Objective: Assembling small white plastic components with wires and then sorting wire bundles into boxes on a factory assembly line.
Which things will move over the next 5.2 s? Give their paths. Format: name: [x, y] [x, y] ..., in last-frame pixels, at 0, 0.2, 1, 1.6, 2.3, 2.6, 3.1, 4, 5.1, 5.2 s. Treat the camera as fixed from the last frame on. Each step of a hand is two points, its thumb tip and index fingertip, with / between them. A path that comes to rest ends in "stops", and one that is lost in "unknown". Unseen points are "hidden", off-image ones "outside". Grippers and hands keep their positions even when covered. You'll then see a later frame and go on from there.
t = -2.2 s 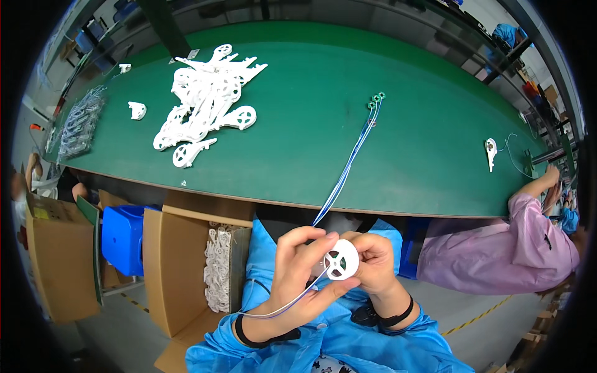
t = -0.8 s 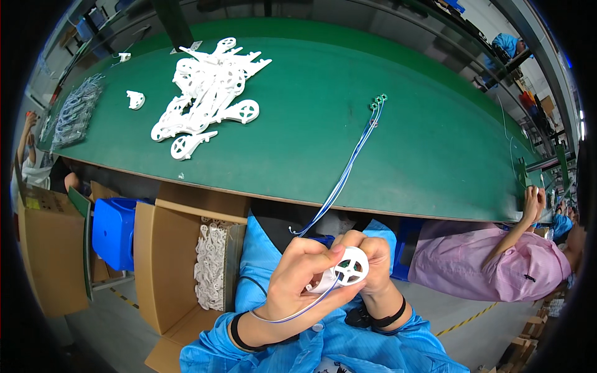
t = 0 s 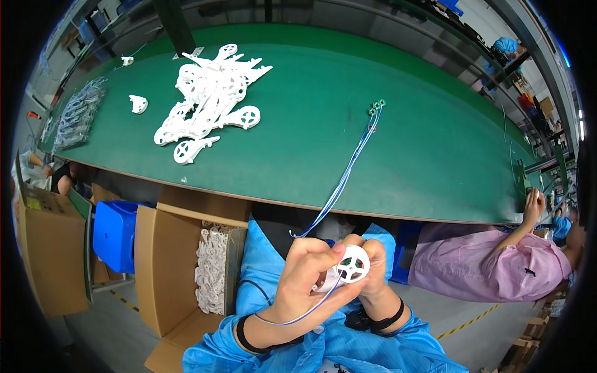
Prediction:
white plastic housing with wire attached: [351, 265] [351, 264] [341, 253] [306, 234] [410, 55] [426, 58] stops
white plastic spoked housing: [191, 149] [191, 149] [191, 149] [191, 149] [191, 149] [199, 146] [213, 157] [256, 204] [255, 221] [260, 222]
blue-white wire with small green board: hidden hidden hidden hidden hidden hidden hidden [360, 169] [409, 148] [433, 162]
left hand: [357, 284]/[342, 250] [358, 282]/[340, 249] [352, 271]/[332, 236] [276, 214]/[329, 224] [259, 192]/[273, 189] [201, 150]/[196, 143] [211, 172]/[196, 158] [253, 217]/[244, 189] [250, 231]/[238, 199] [262, 234]/[239, 199]
right hand: [351, 273]/[357, 267] [354, 270]/[351, 260] [348, 261]/[345, 250] [330, 222]/[319, 203] [420, 61]/[423, 61] [394, 82]/[393, 81] [369, 127]/[381, 135] [385, 127]/[387, 134] [475, 57]/[475, 68] [504, 60]/[506, 64]

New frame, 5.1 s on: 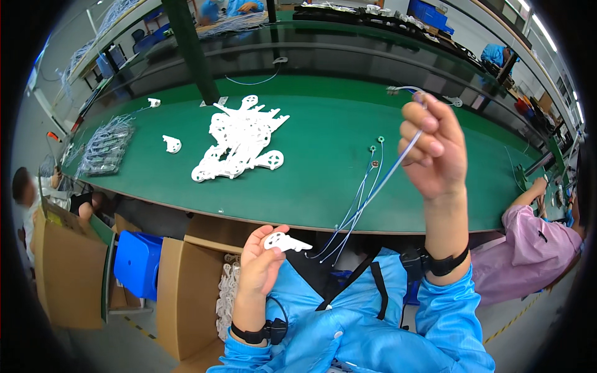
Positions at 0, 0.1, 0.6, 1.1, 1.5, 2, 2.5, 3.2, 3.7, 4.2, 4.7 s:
white plastic spoked housing: [283, 243] [287, 243] [299, 256] [313, 257] [302, 248] [289, 241] [265, 268] [281, 261] [281, 267] [296, 255] [312, 251]
blue-white wire with small green board: [392, 172] [408, 177] [426, 229] [429, 267] [390, 231] [369, 221] [280, 248] [298, 250] [296, 268] [313, 253] [301, 252]
left hand: [279, 250]/[268, 226] [290, 253]/[270, 225] [285, 240]/[292, 239] [292, 233]/[307, 232] [278, 234]/[298, 229] [267, 240]/[280, 220] [250, 274]/[255, 246] [265, 266]/[273, 242] [260, 278]/[274, 250] [277, 261]/[289, 238] [311, 273]/[305, 236]
right hand: [433, 96]/[430, 106] [453, 92]/[449, 98] [480, 138]/[473, 134] [493, 147]/[486, 139] [468, 168]/[456, 156] [452, 217]/[447, 211] [310, 266]/[308, 262] [312, 273]/[322, 247] [319, 254]/[302, 247] [338, 260]/[340, 235] [323, 264]/[325, 253]

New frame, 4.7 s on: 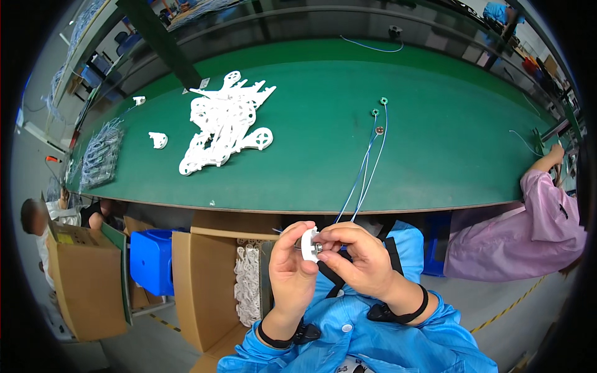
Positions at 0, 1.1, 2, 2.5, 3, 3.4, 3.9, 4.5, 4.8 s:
white plastic spoked housing: [309, 245] [361, 253] [362, 254] [352, 238] [341, 259] [324, 271] [320, 266] [322, 265] [324, 259]
blue-white wire with small green board: [297, 246] [286, 253] [295, 253] [296, 237] [289, 229] [315, 227] [303, 229] [297, 238] [296, 238]
left hand: [308, 273]/[301, 227] [367, 267]/[351, 235] [365, 270]/[352, 237] [363, 256]/[346, 222] [351, 281]/[338, 244] [337, 296]/[325, 249] [331, 291]/[315, 247] [334, 287]/[316, 247] [334, 280]/[319, 242]
right hand: [324, 257]/[324, 245] [362, 263]/[362, 253] [359, 258]/[368, 259] [359, 245]/[359, 240] [349, 268]/[346, 256] [338, 284]/[336, 264] [341, 280]/[332, 265] [338, 272]/[335, 266] [339, 268]/[335, 262]

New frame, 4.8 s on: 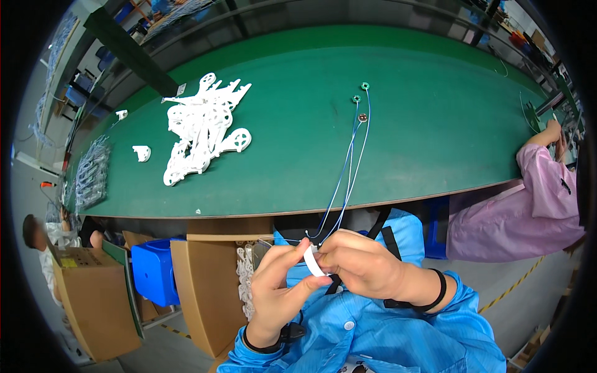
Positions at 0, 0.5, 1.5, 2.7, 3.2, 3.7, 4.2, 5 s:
white plastic spoked housing: [313, 261] [310, 264] [331, 219] [370, 236] [384, 237] [376, 225] [355, 30] [398, 15]
white plastic spoked housing: [237, 141] [237, 141] [237, 141] [237, 141] [237, 141] [237, 141] [237, 141] [262, 156]
blue-white wire with small green board: [282, 242] [283, 236] [285, 226] [279, 251] [304, 244] [350, 243] [317, 103] [347, 25]
left hand: [327, 282]/[306, 244] [308, 284]/[297, 231] [325, 256]/[316, 238] [371, 257]/[352, 218] [385, 256]/[374, 224] [386, 248]/[363, 204] [321, 197]/[302, 165] [270, 170]/[265, 162]
right hand: [330, 269]/[324, 264] [330, 270]/[319, 250] [354, 240]/[334, 186] [378, 244]/[376, 236] [394, 241]/[388, 237] [398, 231]/[380, 207] [366, 22]/[363, 27] [374, 102]/[390, 113]

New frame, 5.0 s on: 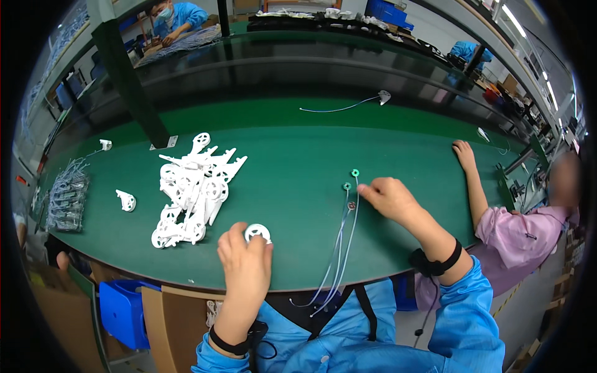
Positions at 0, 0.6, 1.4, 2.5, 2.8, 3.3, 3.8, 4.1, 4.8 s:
white plastic spoked housing: [257, 235] [286, 293] [274, 292] [290, 317] [292, 361] [290, 343] [290, 342] [269, 328] [302, 333]
blue-white wire with small green board: [351, 238] [417, 264] [391, 282] [264, 318] [265, 356] [270, 343] [268, 345] [250, 337] [276, 324]
left hand: [264, 248]/[260, 241] [286, 291]/[287, 270] [251, 284]/[277, 268] [266, 329]/[281, 286] outside/[279, 337] [288, 357]/[281, 321] [267, 347]/[284, 314] [247, 331]/[263, 301] [294, 351]/[292, 303]
right hand: [361, 187]/[373, 196] [441, 171]/[438, 175] [467, 167]/[462, 173] [334, 318]/[345, 311] [308, 344]/[318, 299] [306, 322]/[296, 320] [320, 298]/[310, 281] [328, 311]/[322, 293] [324, 338]/[319, 326]

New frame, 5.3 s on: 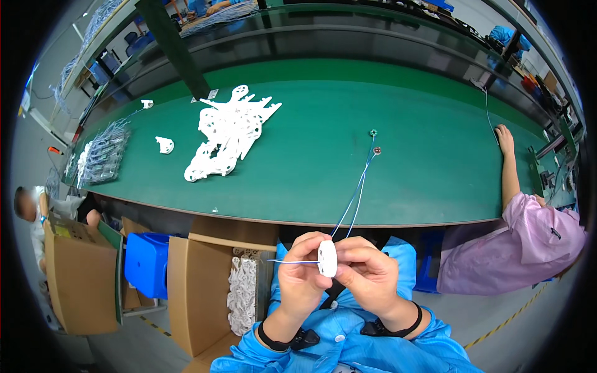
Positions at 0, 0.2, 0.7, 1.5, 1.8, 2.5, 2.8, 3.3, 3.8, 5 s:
white plastic spoked housing: [327, 258] [334, 265] [354, 269] [356, 266] [350, 257] [354, 255] [360, 261] [346, 250] [341, 250] [332, 265]
blue-white wire with small green board: [298, 262] [297, 272] [302, 291] [307, 277] [309, 269] [313, 264] [312, 275] [308, 258] [305, 253] [317, 246]
left hand: [328, 287]/[319, 239] [348, 289]/[322, 249] [370, 283]/[341, 258] [369, 282]/[345, 253] [362, 278]/[339, 244] [366, 274]/[344, 244] [371, 278]/[348, 247] [356, 271]/[335, 238] [349, 269]/[330, 250] [338, 281]/[329, 247]
right hand: [335, 273]/[336, 257] [340, 277]/[344, 264] [364, 276]/[367, 268] [361, 270]/[366, 268] [358, 264]/[361, 259] [362, 261]/[365, 255] [371, 267]/[365, 252] [355, 261]/[354, 247] [350, 261]/[348, 247] [341, 269]/[340, 262]

